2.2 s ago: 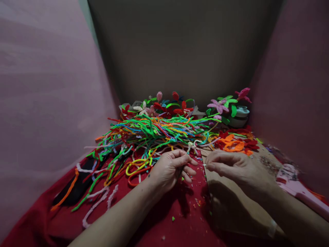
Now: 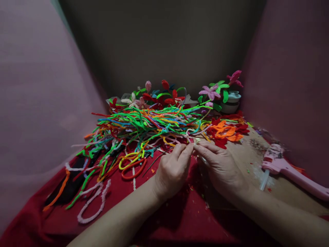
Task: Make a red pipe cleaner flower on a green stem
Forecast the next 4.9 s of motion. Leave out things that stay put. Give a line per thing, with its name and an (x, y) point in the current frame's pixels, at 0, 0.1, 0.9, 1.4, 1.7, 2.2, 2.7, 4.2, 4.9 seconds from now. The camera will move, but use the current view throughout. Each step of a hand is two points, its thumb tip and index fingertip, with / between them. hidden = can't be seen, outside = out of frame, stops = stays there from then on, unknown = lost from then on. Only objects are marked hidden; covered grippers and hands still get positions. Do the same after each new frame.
green wire stem with pale stamens: (192, 146) (193, 145) (190, 148) (191, 154) stops
small roll of green floral tape: hidden hidden hidden (200, 160) (201, 160) (199, 161) (201, 164) stops
left hand: (189, 158)/(194, 145) (190, 157)/(196, 146) (190, 150)/(193, 148) (191, 155)/(193, 157) (193, 157)/(195, 154) (192, 155)/(193, 163) (193, 157)/(191, 162) (193, 158)/(194, 168) (193, 157)/(193, 167)
right hand: (196, 147)/(192, 147) (195, 147)/(193, 145) (194, 148)/(190, 146) (196, 151)/(194, 148) (195, 150)/(194, 148) (195, 154)/(192, 150) stops

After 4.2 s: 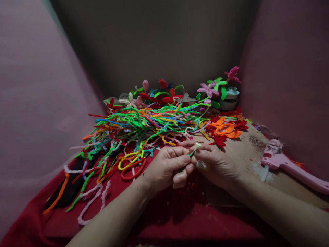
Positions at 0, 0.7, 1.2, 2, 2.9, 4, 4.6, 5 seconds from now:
right hand: (195, 154)/(187, 147) (193, 154)/(186, 148) (194, 156)/(194, 159) (192, 152)/(188, 148) (193, 152)/(193, 147) (194, 155)/(193, 157) (191, 152)/(189, 151) (193, 152)/(186, 146)

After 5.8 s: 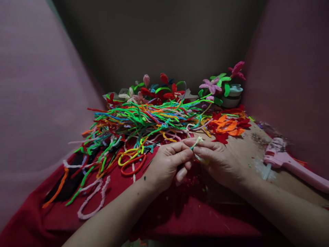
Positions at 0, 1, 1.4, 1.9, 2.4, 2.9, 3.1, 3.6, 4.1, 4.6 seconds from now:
left hand: (194, 150)/(193, 160) (194, 148)/(196, 158) (195, 154)/(199, 162) (192, 152)/(196, 152) (193, 152)/(194, 158) (190, 153)/(194, 158) (192, 150)/(194, 159) (197, 154)/(197, 162) (197, 156)/(198, 157) (191, 154)/(192, 151)
right hand: (193, 151)/(187, 142) (193, 150)/(188, 141) (195, 151)/(190, 147) (193, 149)/(190, 142) (193, 152)/(188, 145) (193, 149)/(189, 146) (193, 149)/(192, 156) (195, 147)/(195, 151) (196, 146)/(196, 149) (194, 146)/(193, 148)

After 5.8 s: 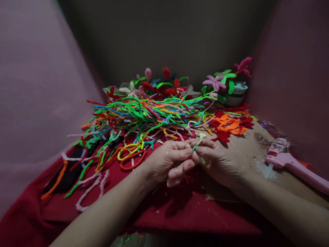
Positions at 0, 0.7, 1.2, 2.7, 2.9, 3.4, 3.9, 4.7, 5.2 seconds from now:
left hand: (195, 151)/(197, 159) (196, 148)/(197, 160) (197, 154)/(196, 162) (195, 151)/(198, 159) (192, 154)/(192, 152) (193, 146)/(194, 157) (192, 149)/(195, 153) stops

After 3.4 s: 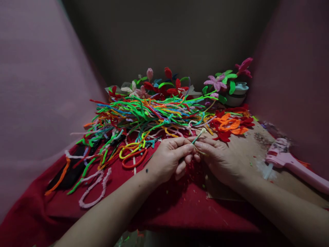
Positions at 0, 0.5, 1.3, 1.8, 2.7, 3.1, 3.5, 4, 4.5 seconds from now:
left hand: (194, 145)/(195, 155) (193, 148)/(196, 152) (196, 151)/(195, 153) (194, 146)/(196, 153) (195, 146)/(195, 154) (195, 148)/(196, 153) (196, 150)/(196, 154) (189, 153)/(195, 147) (196, 147)/(196, 156)
right hand: (195, 145)/(192, 146) (195, 144)/(190, 144) (196, 145)/(198, 148) (194, 145)/(189, 142) (195, 146)/(193, 151) (196, 147)/(197, 151) (195, 146)/(194, 150) (195, 146)/(192, 150) (196, 146)/(194, 154)

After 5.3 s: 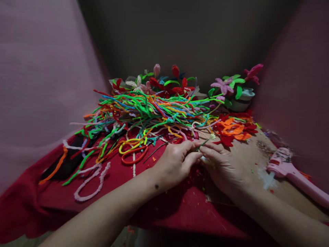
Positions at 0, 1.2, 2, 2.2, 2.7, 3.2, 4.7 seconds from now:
green wire stem with pale stamens: (199, 147) (197, 146) (198, 149) (199, 147) (198, 145) (198, 148) (187, 158)
small roll of green floral tape: (205, 160) hidden hidden hidden (206, 157) hidden (213, 162)
left hand: (200, 153)/(202, 157) (195, 154)/(197, 154) (200, 153)/(201, 159) (199, 155)/(199, 160) (199, 148)/(199, 156) (196, 151)/(199, 157) (134, 154)/(139, 155)
right hand: (200, 149)/(198, 145) (199, 148)/(197, 146) (200, 151)/(197, 145) (200, 148)/(200, 145) (200, 149)/(198, 149) (201, 151)/(199, 151) (200, 149)/(200, 154)

